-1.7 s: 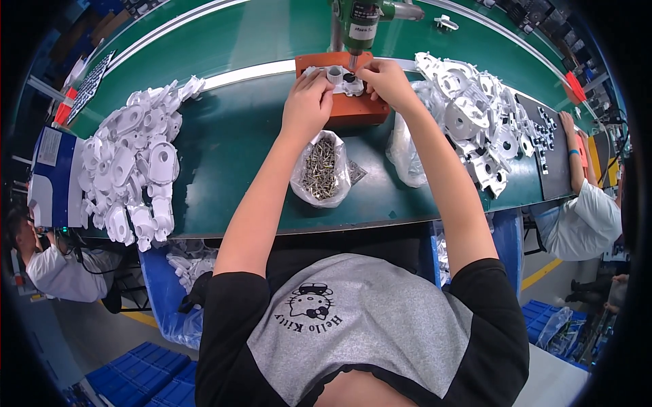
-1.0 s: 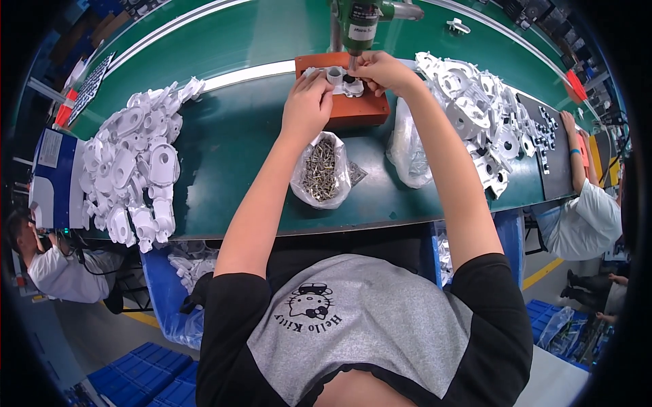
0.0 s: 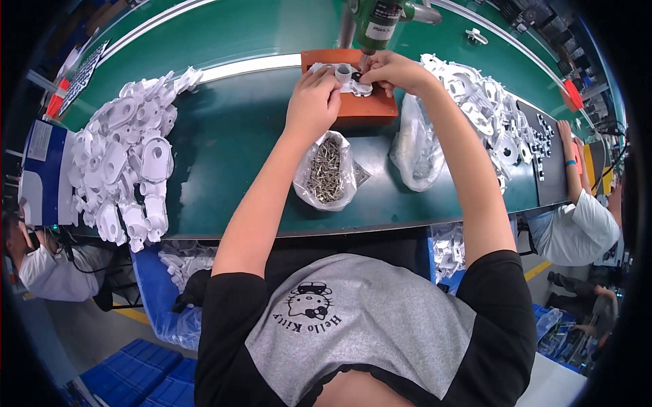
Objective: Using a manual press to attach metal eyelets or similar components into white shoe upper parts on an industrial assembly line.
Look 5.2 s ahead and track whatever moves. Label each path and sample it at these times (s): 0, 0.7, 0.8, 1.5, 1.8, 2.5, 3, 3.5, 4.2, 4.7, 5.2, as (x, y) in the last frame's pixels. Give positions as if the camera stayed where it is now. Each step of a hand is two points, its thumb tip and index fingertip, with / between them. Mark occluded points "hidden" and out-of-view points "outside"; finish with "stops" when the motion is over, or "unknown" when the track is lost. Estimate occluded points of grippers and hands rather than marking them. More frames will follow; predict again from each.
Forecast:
white plastic assembly with black insert: (345, 79) (345, 76) (333, 76) (347, 78) (347, 78) (312, 79) (251, 44) (251, 44) (251, 44) (261, 11) (378, 17)
metal press lever: hidden outside outside (472, 74) (436, 15) outside outside outside outside outside hidden
white plastic housing with socket: (156, 160) (156, 160) (156, 160) (156, 160) (156, 160) (156, 160) (156, 160) (158, 158) (208, 110) (242, 43) (347, 181)
white plastic plate with pegs: hidden hidden hidden hidden hidden hidden hidden (479, 118) (430, 184) (414, 186) (391, 174)
left hand: (336, 88)/(334, 85) (337, 93)/(335, 89) (325, 94)/(324, 90) (332, 94)/(330, 82) (331, 89)/(327, 65) (285, 56)/(286, 48) (232, 70)/(224, 59) (160, 162)/(147, 152) (217, 125)/(191, 106) (250, 43)/(223, 44) (346, 208)/(327, 128)

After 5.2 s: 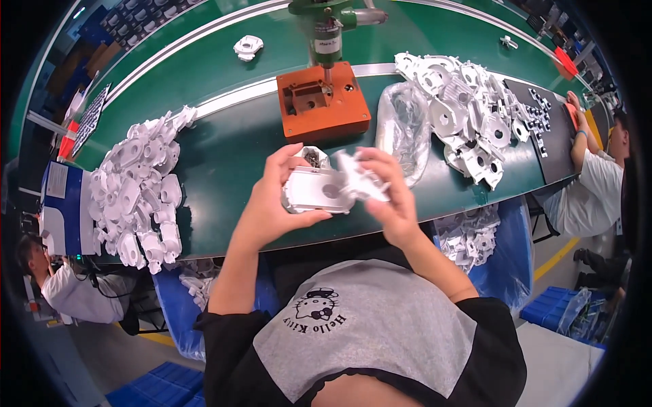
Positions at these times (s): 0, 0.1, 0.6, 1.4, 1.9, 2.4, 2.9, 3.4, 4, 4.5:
white plastic housing with socket: (316, 190) (318, 181) (333, 176) (344, 178) (329, 178) (323, 171) (309, 91) (318, 89) (315, 93) (314, 93)
white plastic plate with pegs: (361, 178) (343, 188) (349, 189) (352, 187) (335, 188) (333, 180) (321, 93) (335, 94) (332, 99) (326, 100)
left hand: (325, 216)/(297, 145) (339, 210)/(311, 146) (350, 194)/(327, 149) (334, 203)/(328, 184) (322, 201)/(311, 190) (320, 195)/(310, 183) (299, 104)/(298, 89) (319, 105)/(317, 93) (321, 111)/(315, 98) (322, 111)/(311, 94)
right hand: (367, 204)/(361, 163) (346, 214)/(336, 177) (348, 214)/(345, 177) (396, 161)/(383, 184) (399, 136)/(397, 120) (399, 137)/(399, 123) (404, 138)/(406, 130) (417, 118)/(413, 111) (334, 89)/(334, 81) (334, 97)/(333, 91)

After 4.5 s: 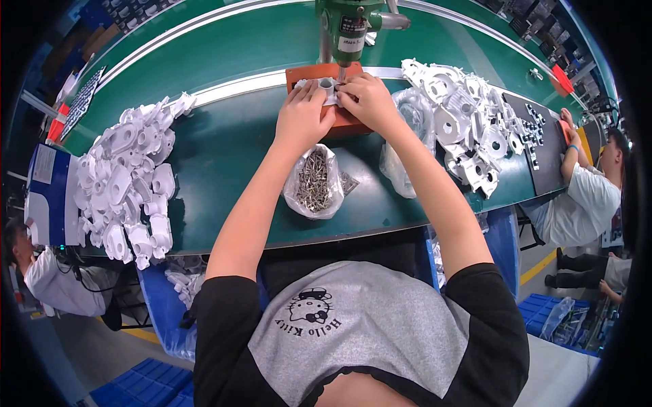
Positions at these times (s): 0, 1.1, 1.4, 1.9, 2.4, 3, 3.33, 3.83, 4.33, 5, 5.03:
small metal pin: hidden hidden hidden (319, 148) (344, 112) (349, 94) (348, 91) (347, 81) (342, 79) (339, 87) (339, 88)
right hand: (342, 95)/(341, 89) (316, 186)/(314, 181) (316, 179)/(318, 173) (325, 157)/(322, 146) (344, 118)/(348, 114) (349, 96)/(354, 94) (349, 95)/(354, 92) (349, 79)/(354, 76) (339, 80)/(344, 73) (342, 91)/(343, 86) (343, 92)/(343, 86)

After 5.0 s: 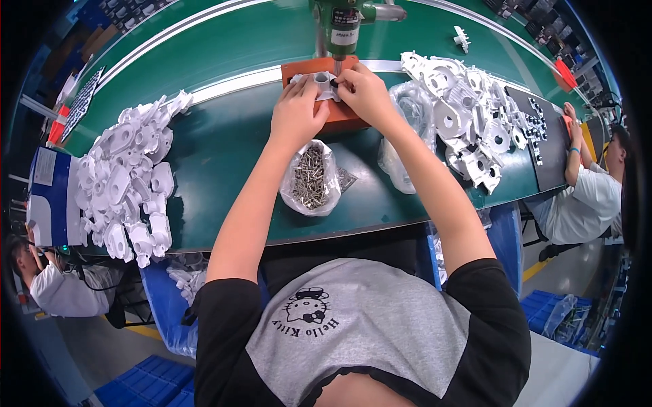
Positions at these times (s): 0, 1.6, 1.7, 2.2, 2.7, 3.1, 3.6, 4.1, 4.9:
metal press lever: hidden (449, 11) (436, 66) outside outside stops
white plastic housing with socket: (321, 83) (321, 73) (315, 79) (326, 80) (326, 83) (258, 44) (234, 26) stops
white plastic plate with pegs: (334, 92) (337, 79) (331, 86) (343, 88) (338, 73) (265, 48) (233, 30) stops
white plastic housing with socket: (160, 232) (160, 232) (160, 232) (160, 232) (160, 232) (160, 232) (157, 212) (162, 222) (331, 217)
white plastic plate with pegs: hidden hidden hidden hidden (491, 172) (491, 172) (477, 168) (483, 163) (382, 221)
left hand: (323, 102)/(313, 86) (328, 101)/(321, 82) (323, 106)/(316, 85) (332, 98)/(319, 72) (305, 86)/(304, 66) (259, 57)/(249, 42) (162, 212)/(143, 202) (157, 225)/(155, 226) (339, 160)/(363, 173)
right hand: (339, 87)/(340, 81) (543, 56)/(528, 46) (487, 177)/(477, 177) outside (495, 146)/(484, 138) (482, 204)/(480, 198) (467, 179)/(477, 163) (483, 165)/(489, 155) (358, 246)/(355, 216)

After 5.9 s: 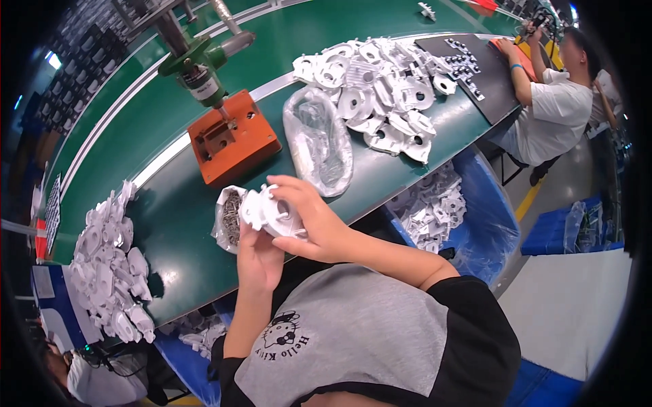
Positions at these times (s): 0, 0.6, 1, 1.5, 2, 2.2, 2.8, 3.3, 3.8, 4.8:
white plastic housing with socket: (257, 211) (208, 167) (218, 128) (218, 123) (216, 122) (214, 123) (216, 129) stops
white plastic plate with pegs: (280, 214) (218, 160) (232, 123) (233, 122) (228, 123) (226, 125) (223, 133) (213, 142) stops
left hand: (250, 225)/(256, 195) (212, 180)/(204, 179) (230, 137)/(220, 134) (230, 138)/(221, 134) (229, 133)/(221, 132) (228, 134)/(220, 132) (231, 138)/(225, 136) (224, 145)/(221, 142) stops
right hand: (277, 241)/(273, 190) (323, 151)/(315, 138) (300, 174)/(298, 149) (304, 168)/(303, 153) (313, 151)/(314, 141) (309, 136)/(306, 126) (242, 106)/(243, 99) (240, 132)/(238, 125) (256, 225)/(248, 218) (242, 121)/(247, 123)

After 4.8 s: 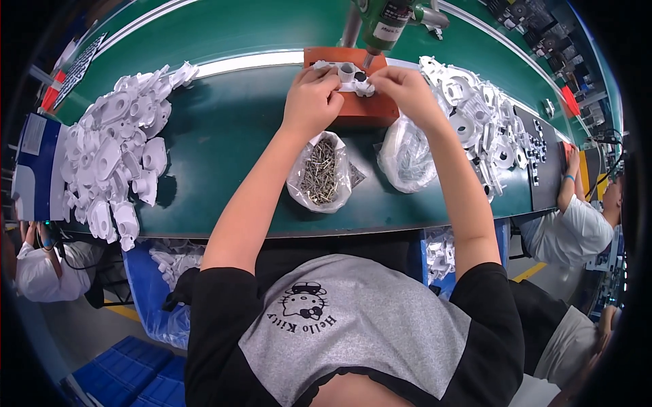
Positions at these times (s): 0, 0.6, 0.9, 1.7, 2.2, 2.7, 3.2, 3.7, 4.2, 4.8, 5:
metal press lever: hidden hidden hidden hidden hidden hidden outside (470, 74) (527, 48) outside outside
left hand: (333, 89)/(336, 83) (331, 89)/(334, 83) (331, 89)/(333, 82) (332, 89)/(334, 84) (340, 90)/(340, 84) (329, 91)/(330, 86) (326, 93)/(329, 86) (326, 93)/(330, 85) (328, 90)/(332, 83) (324, 89)/(327, 71) (328, 90)/(323, 64)
right hand: (372, 80)/(370, 83) (364, 67)/(365, 69) (366, 69)/(368, 70) (358, 74)/(365, 69) outside outside unknown

